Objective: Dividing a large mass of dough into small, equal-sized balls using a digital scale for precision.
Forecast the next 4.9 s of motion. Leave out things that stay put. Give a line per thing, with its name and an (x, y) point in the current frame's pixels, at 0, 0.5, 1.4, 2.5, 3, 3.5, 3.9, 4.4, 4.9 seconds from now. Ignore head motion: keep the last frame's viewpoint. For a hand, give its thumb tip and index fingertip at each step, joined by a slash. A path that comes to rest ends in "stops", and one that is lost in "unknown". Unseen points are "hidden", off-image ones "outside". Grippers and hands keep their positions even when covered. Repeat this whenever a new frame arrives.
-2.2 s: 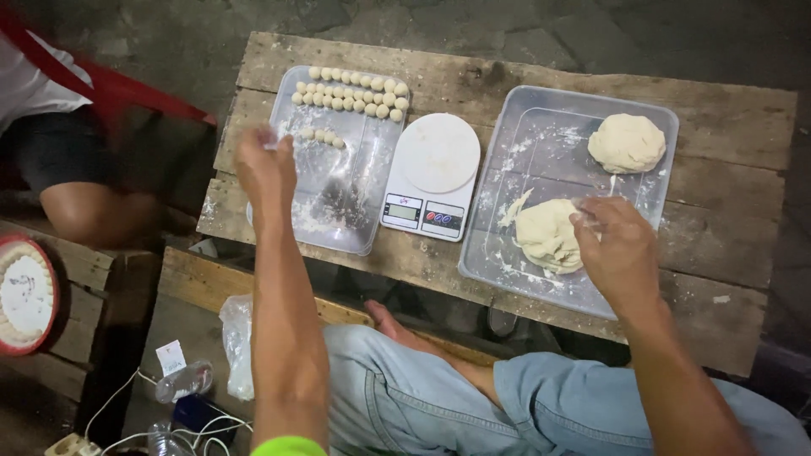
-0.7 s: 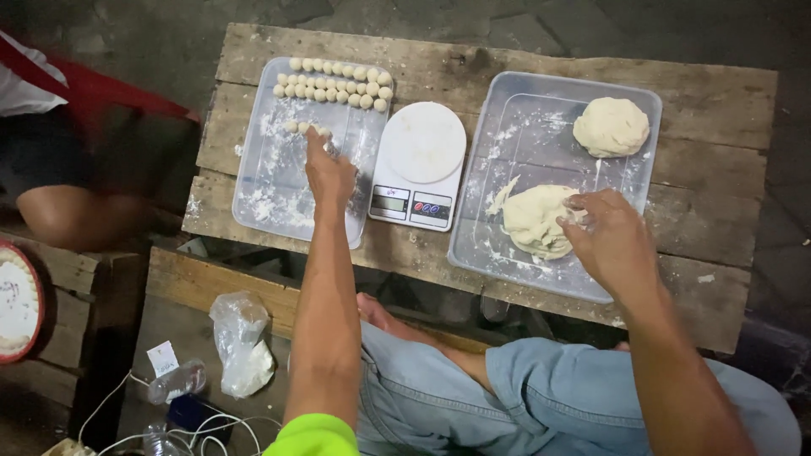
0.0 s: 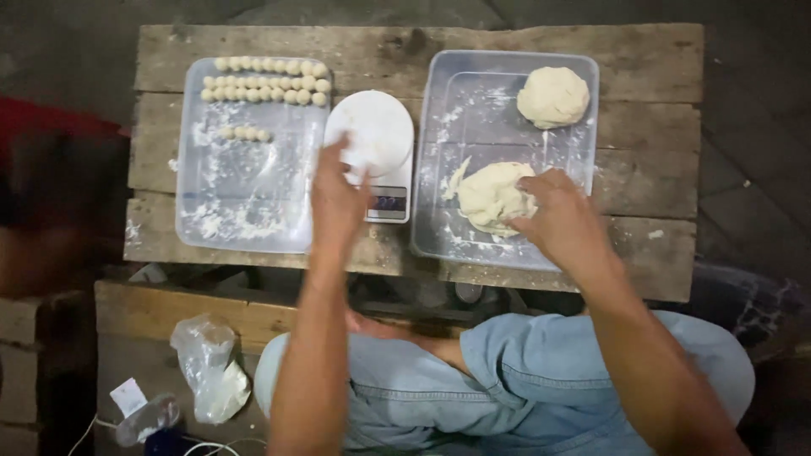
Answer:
large kneaded dough lump: (495, 198) (510, 186) (512, 189) (505, 204) (505, 204) (501, 194) (498, 187) (487, 181) (481, 172)
small dough ball: hidden hidden hidden (500, 197) (510, 193) (494, 179) (481, 168) (465, 155) (389, 150)
left hand: (365, 173)/(344, 142) (468, 220)/(481, 168) (495, 221)/(480, 162) (492, 207)/(496, 176) (482, 195)/(489, 187) (479, 191)/(483, 187) (489, 205)/(476, 162) (463, 162)/(462, 151) (388, 153)/(389, 139)
right hand: (517, 222)/(519, 188) (503, 223)/(502, 195) (533, 182)/(543, 162) (500, 209)/(511, 182) (532, 193)/(536, 183) (535, 180)/(536, 176) (536, 174)/(530, 167) (552, 169)/(531, 171) (524, 179)/(520, 180)

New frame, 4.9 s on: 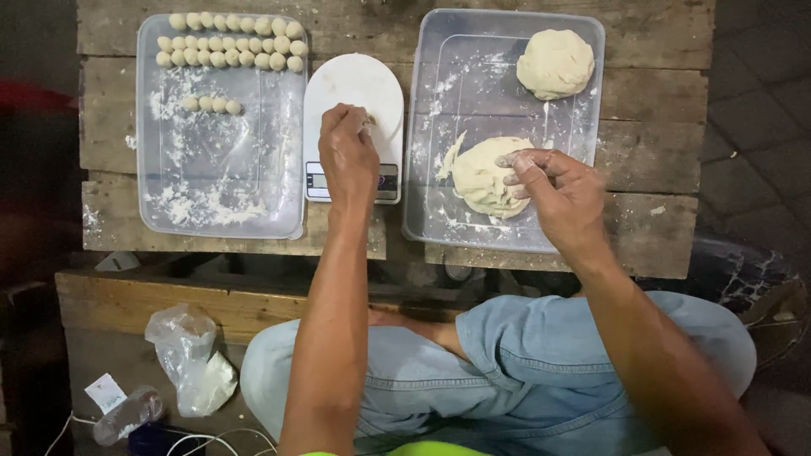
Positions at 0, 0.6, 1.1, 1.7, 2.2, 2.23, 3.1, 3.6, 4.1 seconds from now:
small dough ball: (365, 123) (352, 111) (361, 121) (497, 162) (502, 166) (502, 166) (500, 161) hidden hidden
left hand: (364, 127)/(365, 110) (350, 135)/(338, 112) (366, 130)/(366, 110) (498, 175)/(496, 152) (491, 159)/(492, 161) (492, 159)/(492, 162) (493, 165)/(488, 148) (497, 195)/(512, 169) (511, 214)/(523, 153)
right hand: (521, 160)/(515, 160) (513, 168)/(507, 164) (505, 173)/(506, 164) (511, 168)/(516, 155) (508, 177)/(525, 152) (507, 178)/(523, 151) (505, 174)/(519, 153) (497, 197)/(517, 140) (489, 285)/(499, 205)

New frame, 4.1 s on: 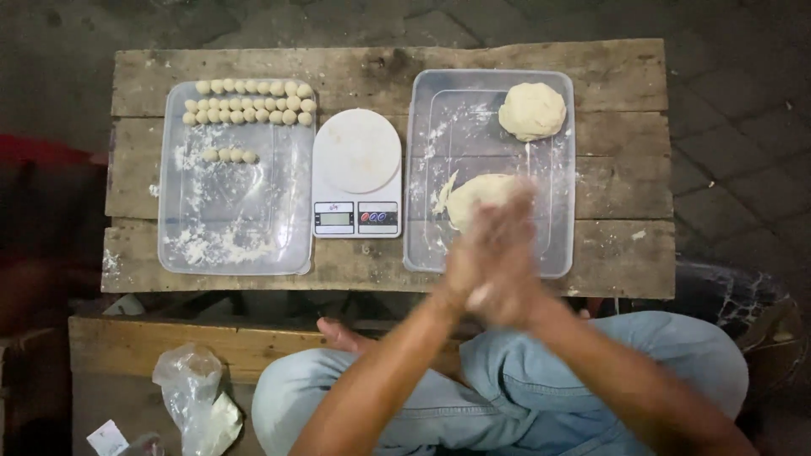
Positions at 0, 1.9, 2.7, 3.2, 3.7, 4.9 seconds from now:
small dough ball: hidden hidden hidden hidden (365, 160) (238, 147)
left hand: (496, 233)/(504, 180) (480, 197)/(494, 162) (488, 241)/(509, 226) (498, 202)/(510, 180) (383, 158)/(374, 146) (259, 159)/(243, 134)
right hand: (475, 291)/(477, 218) (463, 255)/(466, 191) (476, 264)/(469, 192) (455, 285)/(453, 206) (494, 194)/(510, 138) (509, 182)/(510, 173)

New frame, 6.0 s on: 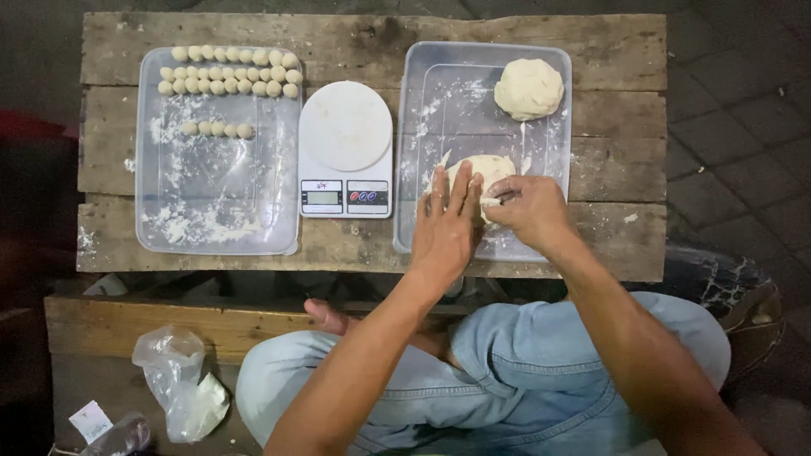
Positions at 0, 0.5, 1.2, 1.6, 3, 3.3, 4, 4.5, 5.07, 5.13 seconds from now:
large kneaded dough lump: (483, 181) (489, 191) (477, 195) stops
small dough ball: hidden hidden (388, 142) (355, 137) (482, 179) (491, 176) hidden hidden hidden hidden
left hand: (471, 221)/(479, 176) (482, 232)/(464, 169) (390, 149)/(384, 139) (346, 149)/(339, 128) (495, 189)/(471, 154) (483, 181)/(481, 168) (492, 176)/(494, 168) (503, 245)/(523, 240) (500, 249)/(529, 226) (491, 260)/(488, 204)
right hand: (484, 214)/(494, 195) (512, 171)/(513, 161) (516, 165)/(514, 150) (497, 178)/(500, 163) (503, 183)/(507, 170) (501, 185)/(507, 170) (491, 193)/(495, 178) (525, 237)/(512, 173) (495, 275)/(512, 178) (496, 270)/(513, 175)

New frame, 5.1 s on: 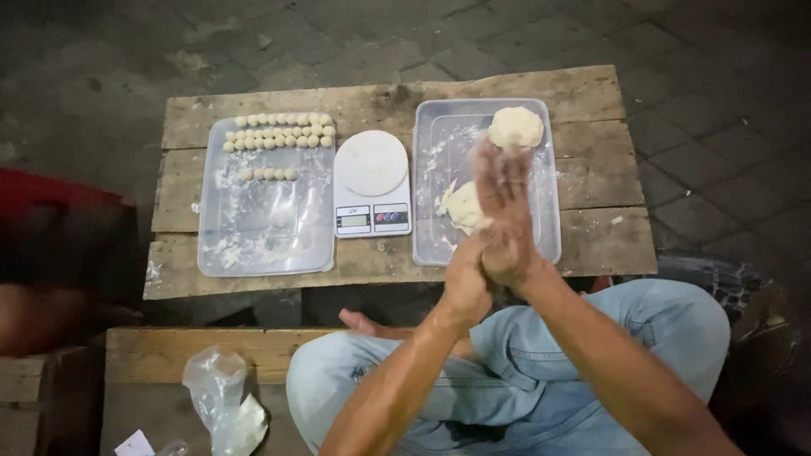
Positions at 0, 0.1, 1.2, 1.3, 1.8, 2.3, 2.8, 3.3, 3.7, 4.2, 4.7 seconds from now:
small dough ball: hidden hidden hidden hidden hidden hidden (341, 205) (308, 194) (284, 186) (257, 176) (271, 175)
left hand: (487, 236)/(508, 220) (479, 240)/(472, 199) (472, 226)/(477, 217) (469, 224)/(483, 218) (474, 213)/(494, 207) (498, 265)/(501, 264) (366, 205)/(368, 194) (282, 181)/(276, 167) (261, 188)/(258, 168) (267, 192)/(265, 165) (285, 183)/(276, 173)
right hand: (479, 234)/(481, 160) (480, 232)/(482, 159) (461, 236)/(454, 180) (427, 283)/(419, 222) (463, 233)/(458, 174) (432, 284)/(430, 247) (471, 227)/(476, 180) (471, 238)/(483, 203) (469, 235)/(473, 204) (476, 230)/(479, 200) (479, 230)/(479, 202)

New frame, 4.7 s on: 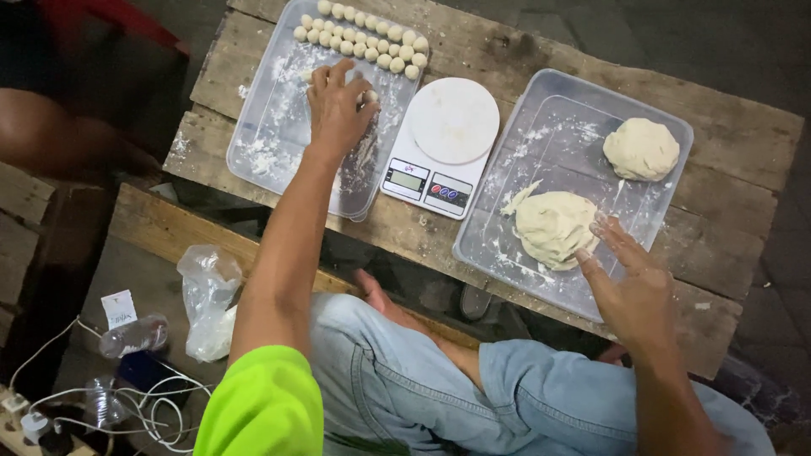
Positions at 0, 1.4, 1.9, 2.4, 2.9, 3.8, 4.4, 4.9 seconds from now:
large kneaded dough lump: (556, 228) (556, 228) (552, 224) (558, 189) (562, 219) (559, 234) (567, 197) (570, 232)
left hand: (373, 106)/(368, 91) (364, 123)/(384, 70) (513, 297)/(495, 258) (501, 267)/(502, 266) (495, 267)/(502, 259) (502, 281)/(500, 260) (504, 274)/(510, 254) (503, 264)/(515, 253)
right hand: (584, 263)/(599, 230) (589, 262)/(604, 234) (530, 266)/(540, 206) (554, 170)/(583, 155) (539, 258)/(580, 220) (532, 281)/(563, 253) (570, 166)/(596, 163) (572, 276)/(601, 211)

